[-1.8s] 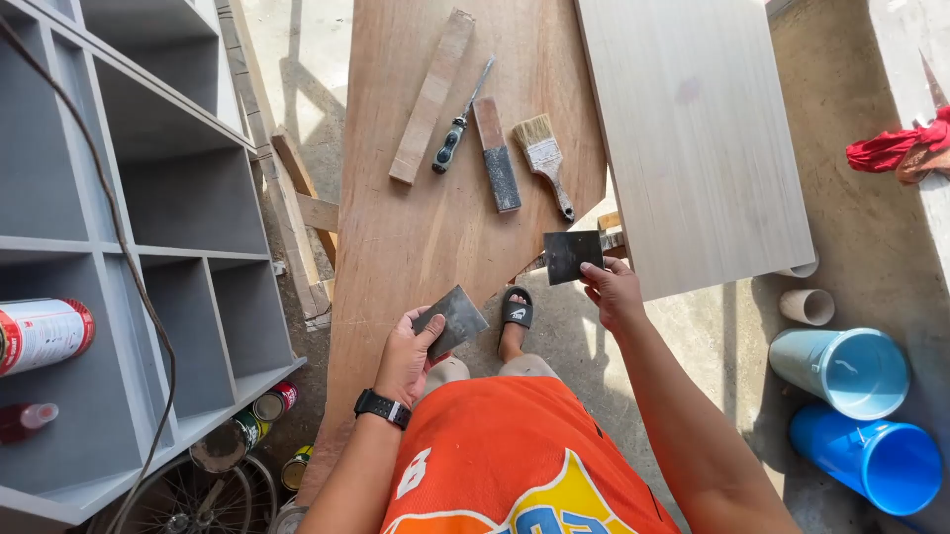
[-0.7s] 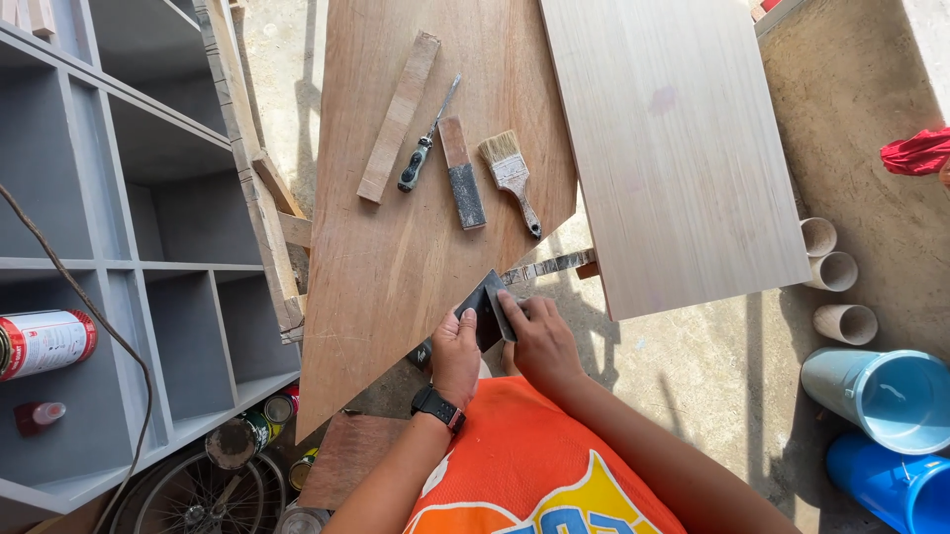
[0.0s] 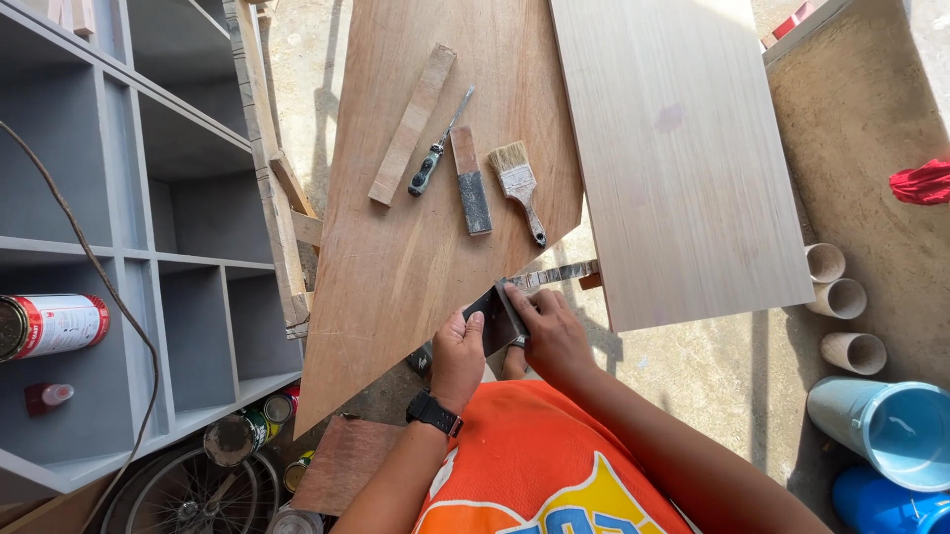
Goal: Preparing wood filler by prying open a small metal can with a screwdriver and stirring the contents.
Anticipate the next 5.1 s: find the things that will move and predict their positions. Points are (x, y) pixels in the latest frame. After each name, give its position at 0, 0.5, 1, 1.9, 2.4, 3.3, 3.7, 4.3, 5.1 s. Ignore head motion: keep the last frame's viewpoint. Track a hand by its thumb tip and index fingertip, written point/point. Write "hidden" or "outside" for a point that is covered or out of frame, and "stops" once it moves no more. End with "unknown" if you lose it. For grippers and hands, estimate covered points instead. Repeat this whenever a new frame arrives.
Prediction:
dark metal scraper blade: (488, 316) (502, 288) (504, 272) (469, 270) (465, 286) (459, 306) (472, 335) (463, 280) (468, 283)
grey metal scraper blade: (512, 311) (575, 254) (560, 289) (501, 293) (500, 306) (494, 316) (500, 309) (492, 299) (487, 316)
left hand: (476, 314)/(484, 310) (508, 332)/(520, 295) (503, 316)/(520, 286) (447, 275)/(450, 262) (441, 286)/(449, 272) (430, 301)/(442, 290) (454, 324)/(466, 310) (437, 291)/(447, 283) (437, 295)/(450, 295)
right hand: (531, 329)/(508, 286) (571, 268)/(575, 250) (545, 293)/(543, 276) (520, 312)/(495, 267) (517, 327)/(485, 282) (511, 333)/(480, 293) (520, 329)/(487, 284) (514, 318)/(483, 280) (508, 333)/(472, 301)

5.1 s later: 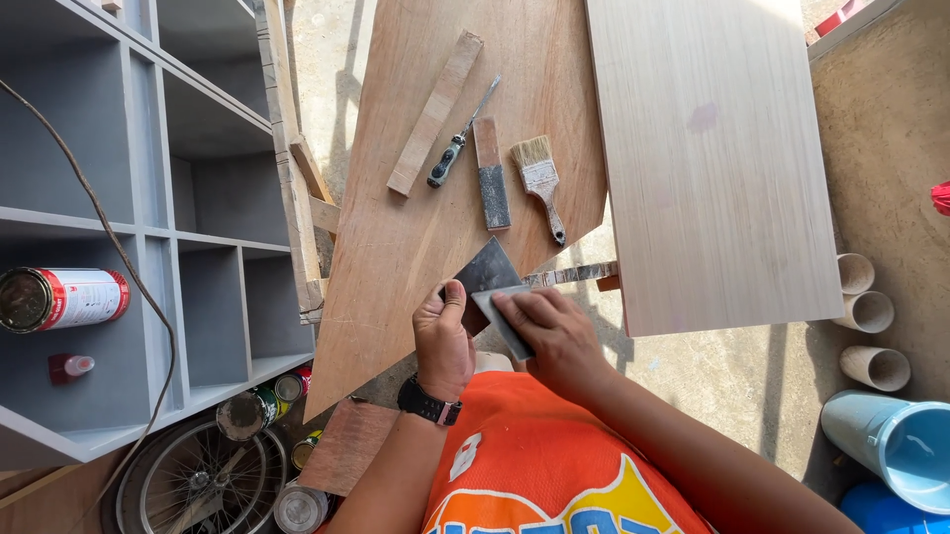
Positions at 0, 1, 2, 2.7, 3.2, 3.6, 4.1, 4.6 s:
dark metal scraper blade: (485, 279) (492, 275) (499, 256) (492, 275) (488, 274) (492, 279) (474, 269) (472, 274)
grey metal scraper blade: (505, 316) (504, 304) (583, 268) (524, 280) (507, 290) (534, 269) (446, 330) (459, 327)
left hand: (453, 289)/(466, 290) (468, 280)/(487, 283) (516, 311)/(529, 280) (473, 280)/(484, 254) (473, 278)/(483, 254) (466, 277)/(481, 262) (511, 270)/(502, 281) (481, 264)/(507, 280)
right hand: (524, 334)/(491, 299) (522, 328)/(495, 285) (590, 280)/(575, 254) (537, 287)/(512, 249) (527, 300)/(494, 261) (542, 269)/(518, 233) (455, 340)/(423, 312) (464, 332)/(433, 304)

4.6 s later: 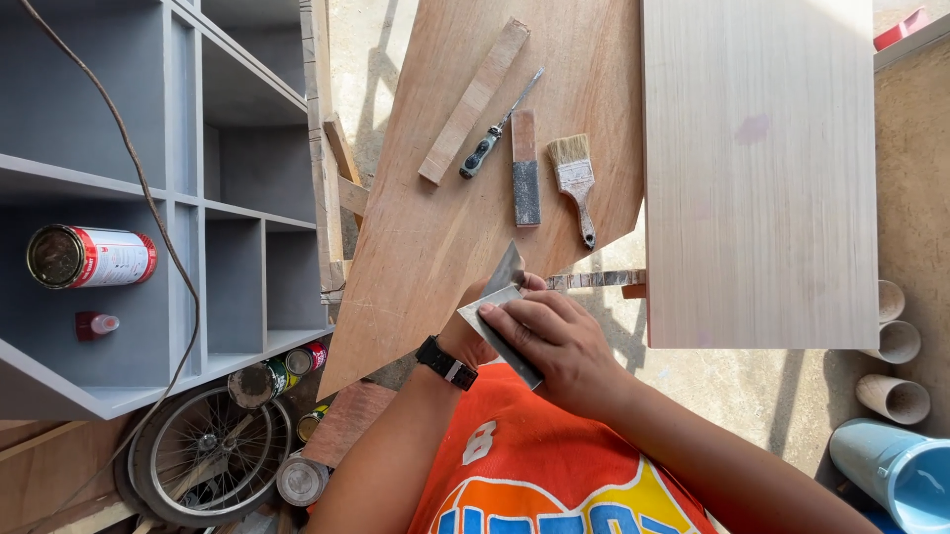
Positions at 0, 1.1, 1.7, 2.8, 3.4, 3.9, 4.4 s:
dark metal scraper blade: (505, 273) (463, 271) (497, 289) (503, 261) (490, 268) (462, 267) (481, 288)
grey metal scraper blade: (500, 332) (535, 330) (533, 320) (548, 309) (546, 304) (539, 305) (562, 259)
left hand: (514, 264)/(540, 283) (433, 232)/(454, 259) (464, 251)/(484, 276) (485, 243)/(491, 277) (462, 241)/(472, 256) (419, 260)/(426, 267) (459, 280)/(448, 270)
right hand: (505, 338)/(476, 307) (548, 325)/(510, 303) (547, 318)/(511, 293) (548, 310)/(522, 284) (546, 303)/(519, 279) (546, 306)/(518, 286) (561, 267)/(542, 237)

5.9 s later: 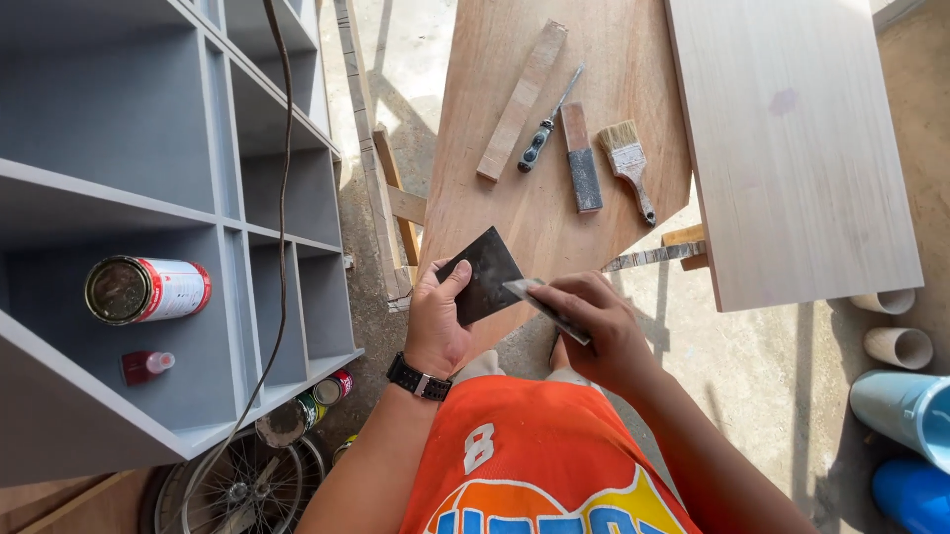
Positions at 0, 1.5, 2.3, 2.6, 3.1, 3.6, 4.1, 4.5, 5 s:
dark metal scraper blade: (482, 276) (468, 322) (551, 353) (580, 348) (683, 313) (640, 323) (651, 308) (629, 319) (624, 315)
grey metal scraper blade: (543, 307) (532, 294) (593, 266) (652, 218) (714, 247) (673, 262) (681, 245) (651, 256) (639, 250)
left hand: (466, 259)/(463, 260) (463, 303)/(459, 297) (556, 280)/(560, 288) (573, 279)/(577, 299) (697, 240)/(694, 253) (649, 259)/(648, 275) (657, 243)/(658, 259) (627, 255)/(630, 272) (617, 252)/(622, 268)
right hand: (555, 307)/(531, 292) (543, 296)/(542, 287) (609, 264)/(602, 260) (673, 222)/(665, 224) (729, 244)/(714, 243) (855, 227)/(874, 208) (856, 212)/(878, 193) (812, 139)/(821, 119) (813, 121)/(831, 103)

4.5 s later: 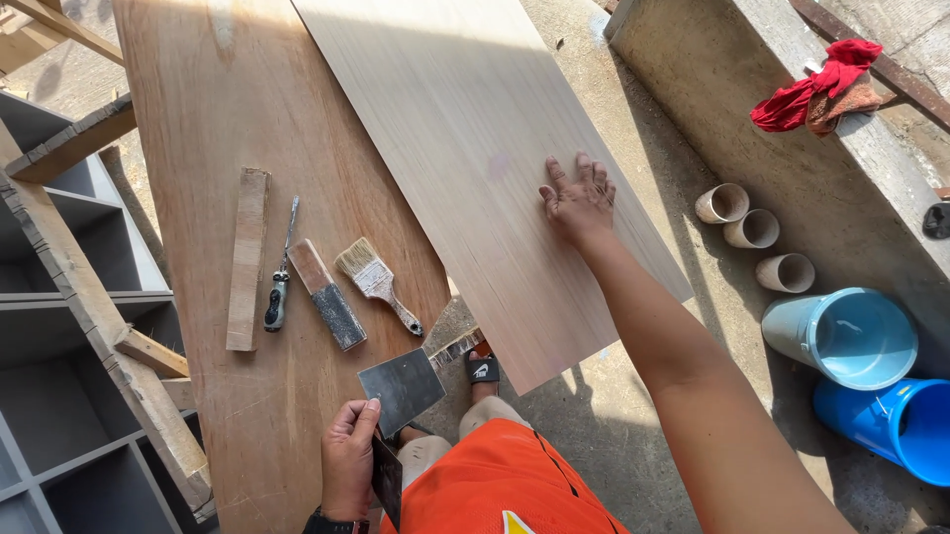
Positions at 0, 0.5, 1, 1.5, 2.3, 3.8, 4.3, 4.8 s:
dark metal scraper blade: (386, 478) (377, 477) (382, 470) (393, 455) (396, 471) (397, 487) (435, 476) (417, 438)
grey metal scraper blade: (402, 389) (388, 388) (392, 383) (404, 371) (407, 386) (417, 402) (461, 396) (455, 371)
left hand: (374, 401)/(380, 420) (362, 402)/(368, 420) (366, 398)/(373, 413) (378, 386)/(384, 400) (381, 400)/(386, 410) (389, 413)/(393, 423) (436, 402)/(434, 422) (431, 375)/(421, 392)
right hand: (543, 189)/(550, 161) (538, 170)/(553, 143) (536, 172)/(549, 143) (501, 297)/(481, 270) (538, 325)/(506, 308) (551, 295)/(568, 258) (490, 262)/(524, 226) (475, 250)/(510, 206)

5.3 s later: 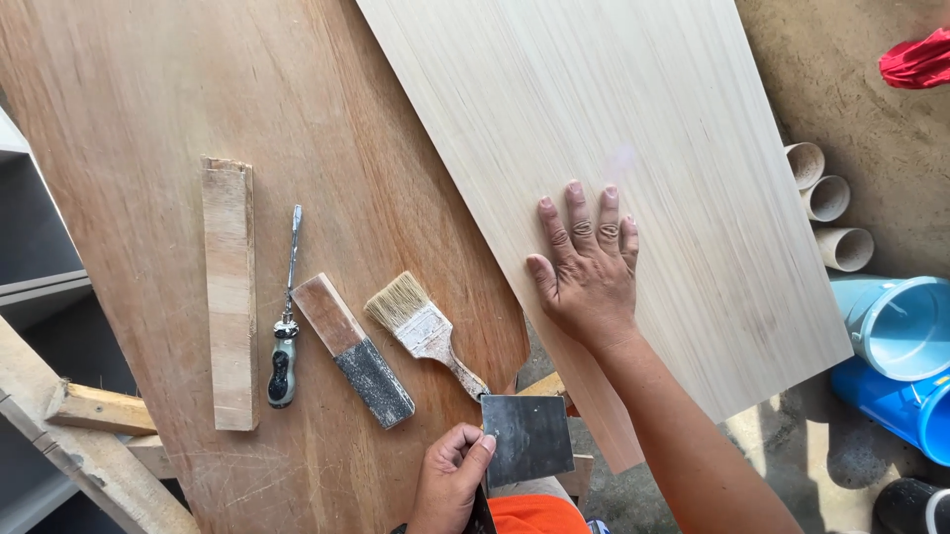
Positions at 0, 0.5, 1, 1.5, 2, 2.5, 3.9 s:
dark metal scraper blade: (482, 513) hidden hidden hidden (451, 493) outside outside
grey metal scraper blade: (527, 438) (505, 418) (492, 416) (487, 406) (497, 422) (559, 473) (521, 506)
left hand: (491, 439)/(486, 461) (471, 419)/(464, 440) (457, 421)/(451, 442) (454, 409)/(449, 431) (460, 423)/(457, 444) (524, 469)/(519, 493) (485, 518)/outside
right hand: (530, 260)/(545, 202) (429, 138)/(435, 69) (482, 95)/(480, 46) (425, 87)/(443, 10) (650, 168)/(690, 111) (745, 320)/(785, 286) (682, 170)/(683, 131)

